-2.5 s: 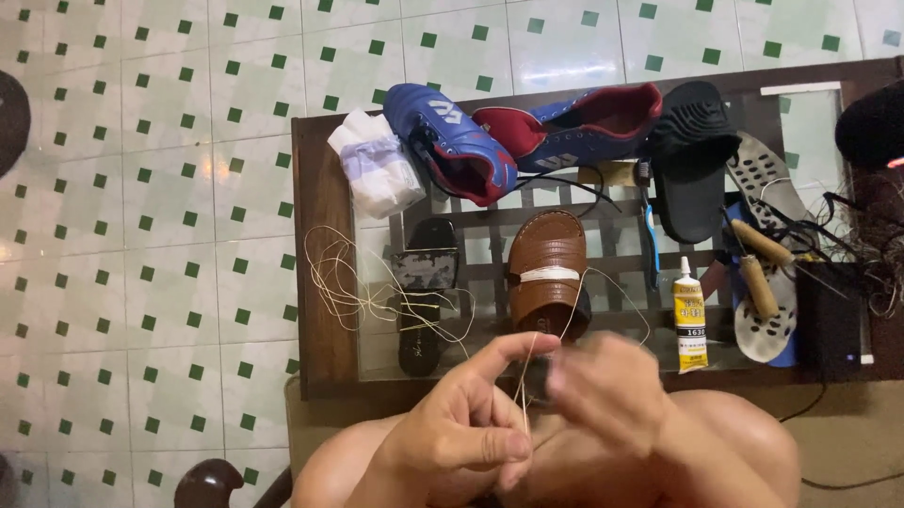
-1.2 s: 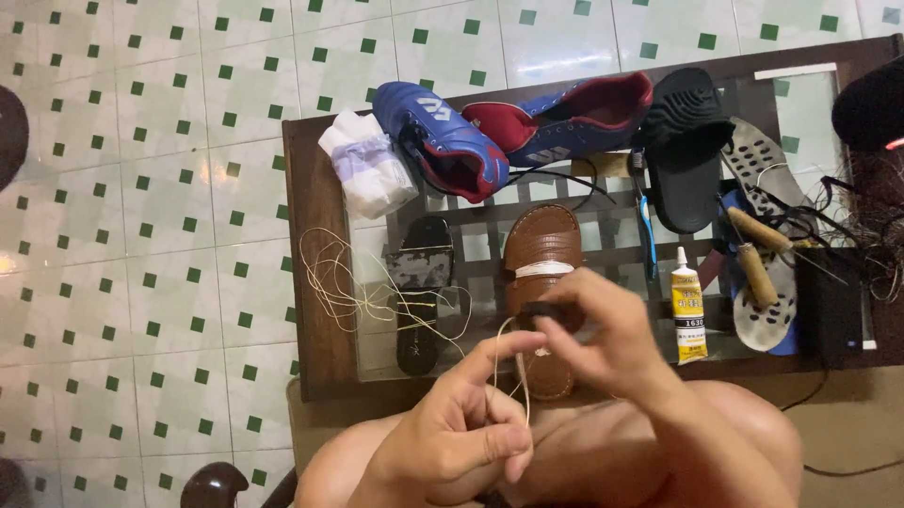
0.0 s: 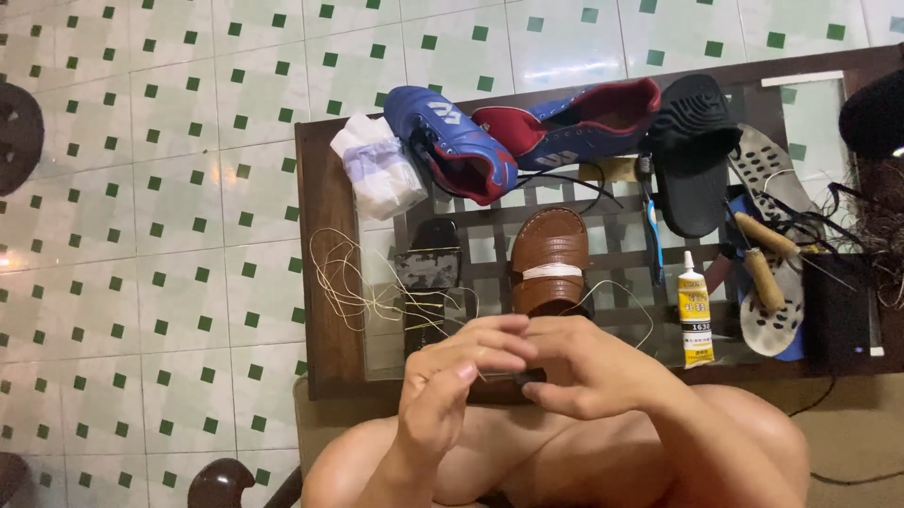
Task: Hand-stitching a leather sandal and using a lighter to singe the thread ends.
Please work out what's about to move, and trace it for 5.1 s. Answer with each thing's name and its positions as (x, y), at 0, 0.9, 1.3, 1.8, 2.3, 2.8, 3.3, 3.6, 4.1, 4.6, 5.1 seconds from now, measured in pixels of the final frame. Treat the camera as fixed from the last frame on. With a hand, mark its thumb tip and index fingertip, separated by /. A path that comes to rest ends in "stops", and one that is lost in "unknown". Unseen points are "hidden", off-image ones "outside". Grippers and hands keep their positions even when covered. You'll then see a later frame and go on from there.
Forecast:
long beige thread: (497, 375) (521, 348) (516, 340) (524, 362) (518, 346) (523, 352) (530, 340) (541, 330) (531, 333) (543, 326) (550, 342)
small black block: (531, 378) (558, 340) (536, 358) (548, 334) (573, 352) (567, 332) (575, 336) (570, 332) (529, 370) (571, 340) (576, 361)
left hand: (468, 372)/(519, 372) (524, 367)/(542, 314) (524, 380)/(536, 312) (522, 399)/(546, 327) (525, 393)/(541, 314) (522, 389)/(544, 316) (515, 391)/(532, 332) (524, 346)/(535, 362) (510, 352)/(520, 376) (528, 353)/(538, 365) (543, 362)/(543, 383)
right hand: (537, 395)/(501, 353) (570, 347)/(561, 337) (553, 367)/(543, 343) (543, 364)/(545, 346) (578, 366)/(568, 351) (584, 337)/(572, 324) (592, 343)/(582, 330) (583, 340)/(578, 324) (544, 372)/(553, 354) (581, 351)/(570, 336) (584, 372)/(573, 362)

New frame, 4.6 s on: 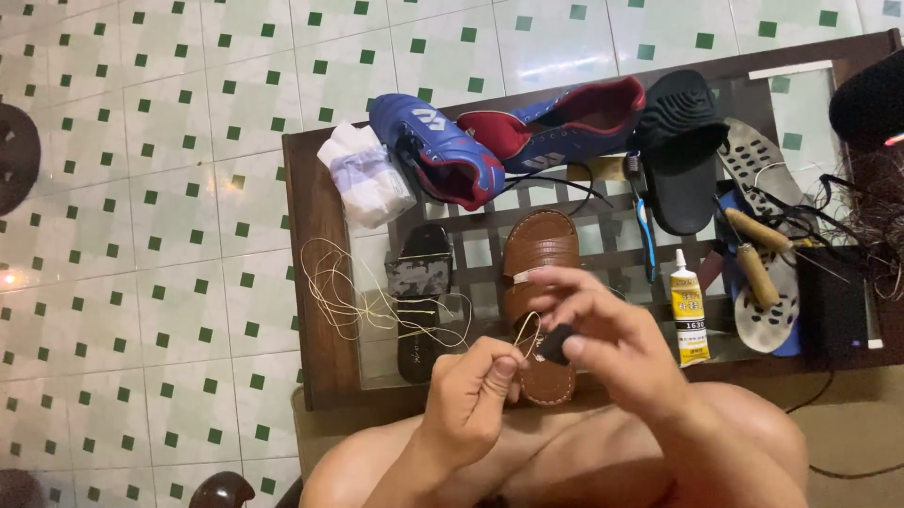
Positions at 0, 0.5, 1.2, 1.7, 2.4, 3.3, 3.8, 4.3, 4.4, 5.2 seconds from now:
long beige thread: (528, 332) (535, 348) (500, 358) (476, 336) (467, 346) (498, 345) (502, 349) (505, 356) (505, 356) (493, 346)
small black block: (557, 344) (562, 367) (516, 355) (514, 348) (530, 388) (517, 372) (515, 387) (552, 345) (561, 347) (517, 352)
left hand: (513, 360)/(524, 371) (527, 369)/(529, 389) (460, 378)/(486, 387) (422, 319)/(406, 273) (483, 356)/(436, 272) (522, 409)/(518, 311) (525, 416)/(522, 311) (519, 422)/(522, 315) (519, 421)/(524, 315) (478, 344)/(496, 352)
right hand: (567, 356)/(555, 340) (570, 377)/(558, 367) (521, 351)/(519, 343) (509, 358)/(512, 350) (539, 398)/(526, 377) (523, 379)/(517, 359) (529, 385)/(525, 367) (551, 357)/(549, 337) (564, 362)/(558, 347) (529, 359)/(519, 350)

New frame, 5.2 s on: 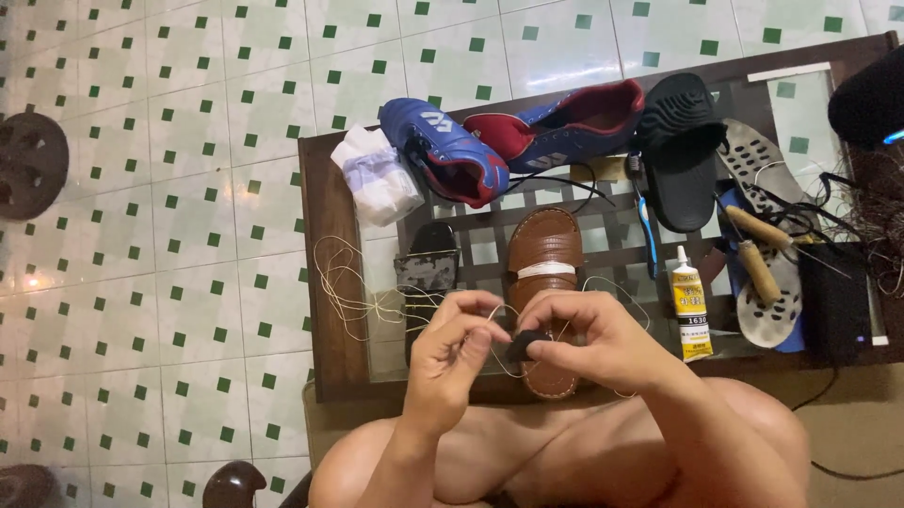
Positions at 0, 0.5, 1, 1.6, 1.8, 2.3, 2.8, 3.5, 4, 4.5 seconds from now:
long beige thread: (501, 339) (490, 327) (487, 324) (499, 327) (499, 327) (497, 329) (505, 338) (552, 490) outside outside
small black block: (525, 346) (507, 349) (539, 338) (514, 354) (514, 325) (510, 336) (527, 343) outside outside outside
left hand: (487, 335)/(505, 343) (445, 339)/(478, 339) (490, 346)/(496, 294) (513, 378)/(518, 302) (520, 373)/(523, 306) (515, 383)/(523, 308) (504, 390)/(519, 307) outside/(568, 431) outside outside
right hand: (537, 354)/(528, 344) (514, 358)/(506, 349) (551, 351)/(540, 333) (527, 364)/(517, 345) (522, 340)/(520, 321) (523, 351)/(522, 334) (537, 353)/(536, 331) outside/(608, 507) outside outside

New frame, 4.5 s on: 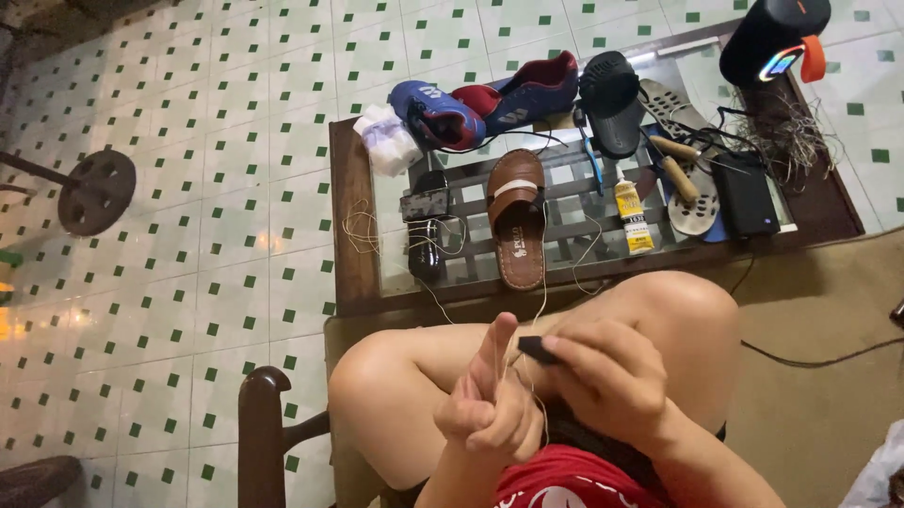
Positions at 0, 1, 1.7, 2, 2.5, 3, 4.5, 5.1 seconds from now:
long beige thread: (508, 364) (479, 330) (480, 314) (479, 313) (488, 332) (499, 315) (470, 306) (471, 292)
small black block: (537, 349) (506, 299) (498, 321) (495, 328) (486, 314) hidden (480, 298) (476, 300)
left hand: (499, 419)/(509, 313) (468, 384)/(473, 286) (481, 363)/(489, 273) (486, 367)/(491, 273) (488, 372)/(498, 281) (491, 365)/(501, 278) (511, 342)/(489, 270) (464, 281)/(494, 292)
right hand: (539, 364)/(549, 347) (515, 311)/(514, 298) (512, 321)/(511, 304) (515, 324)/(511, 309) (504, 329)/(490, 306) (512, 285)/(496, 265) (486, 312)/(491, 311) (479, 318)/(482, 314)

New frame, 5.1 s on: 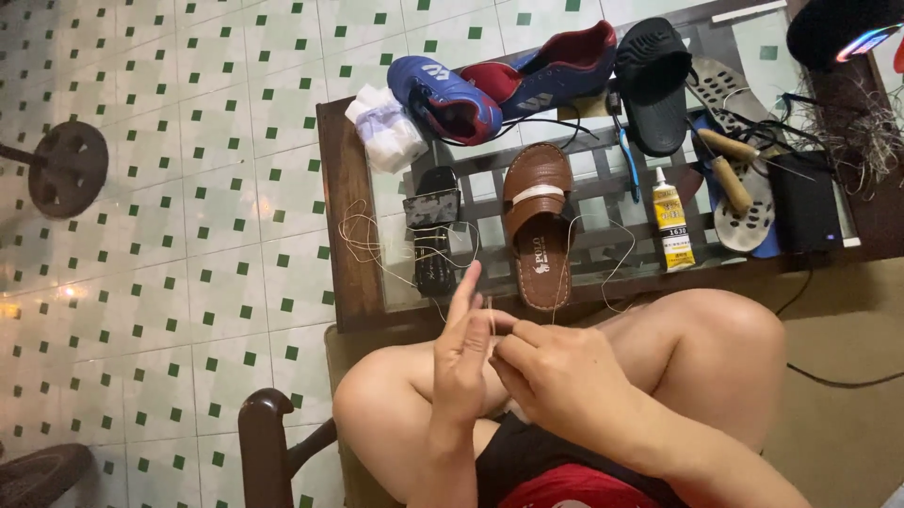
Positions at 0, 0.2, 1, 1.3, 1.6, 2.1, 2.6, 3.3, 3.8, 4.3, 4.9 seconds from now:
long beige thread: (492, 332) (488, 335) (499, 351) (491, 323) (496, 337) (508, 363) (509, 353) (522, 358) (513, 356) (515, 339) (504, 343)
small black block: (499, 343) (501, 349) (542, 344) (559, 342) (576, 340) (499, 346) (526, 352) (532, 331) (578, 299) (580, 242) (583, 189)
blue and white toothbrush: (624, 147) (624, 147) (624, 147) (624, 147) (624, 147) (624, 147) (624, 147) (624, 147) (624, 147) (626, 138) (602, 261)
left hand: (484, 320)/(517, 329) (472, 317)/(506, 332) (440, 301)/(463, 293) (493, 323)/(496, 289) (511, 365)/(506, 306) (517, 404)/(520, 318) (519, 401)/(526, 316) (532, 403)/(541, 318) (520, 400)/(526, 315) (527, 400)/(532, 307) (516, 391)/(519, 294)
right hand: (502, 364)/(506, 360) (503, 365)/(507, 364) (533, 391)/(532, 389) (571, 403)/(559, 379) (579, 360)/(577, 320) (529, 368)/(513, 338) (546, 368)/(535, 341) (560, 355)/(552, 342) (575, 307)/(571, 292) (628, 172)/(643, 167) (645, 290)/(627, 276)

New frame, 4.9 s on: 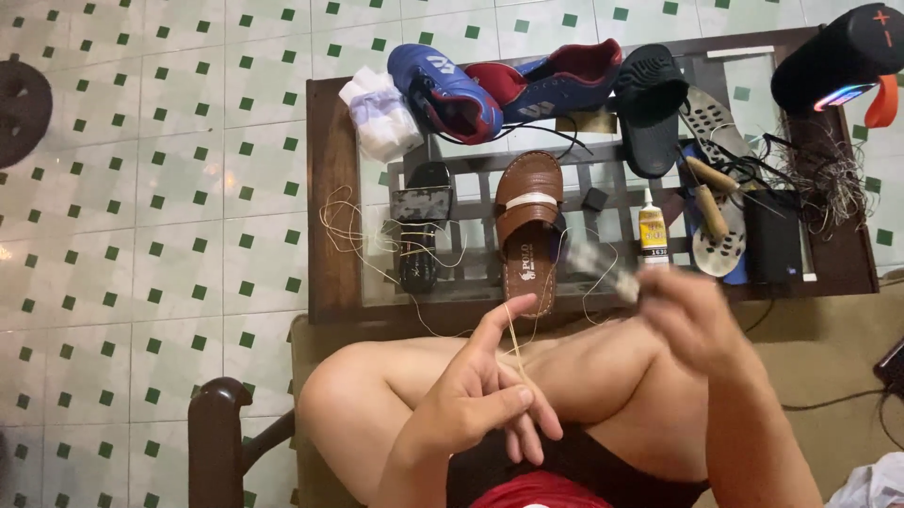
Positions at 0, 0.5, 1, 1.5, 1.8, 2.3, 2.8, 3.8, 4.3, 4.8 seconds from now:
long beige thread: (516, 346) (519, 356) (517, 360) (524, 347) (525, 343) (511, 340) (499, 338) (474, 325) (477, 339) (488, 332)
blue and white toothbrush: (610, 274) (552, 372) (562, 388) (559, 312) (566, 302) (534, 318) (525, 318) (528, 365) (521, 397) (550, 338)
left hand: (528, 395)/(532, 298) (518, 427)/(549, 323) (501, 432)/(548, 329) (525, 417)/(547, 313) (524, 394)/(528, 301) (527, 359)/(526, 327) (479, 323)/(498, 311) (481, 327)/(476, 285) (473, 325)/(474, 288) (498, 352)/(506, 300)
right hand: (645, 306)/(629, 290) (626, 385)/(604, 372) (622, 372)/(597, 344) (541, 370)/(525, 354) (543, 361)/(543, 368) (531, 366)/(522, 363) (524, 361)/(519, 362) (536, 399)/(530, 394) (529, 422)/(528, 424) (585, 355)/(572, 351)

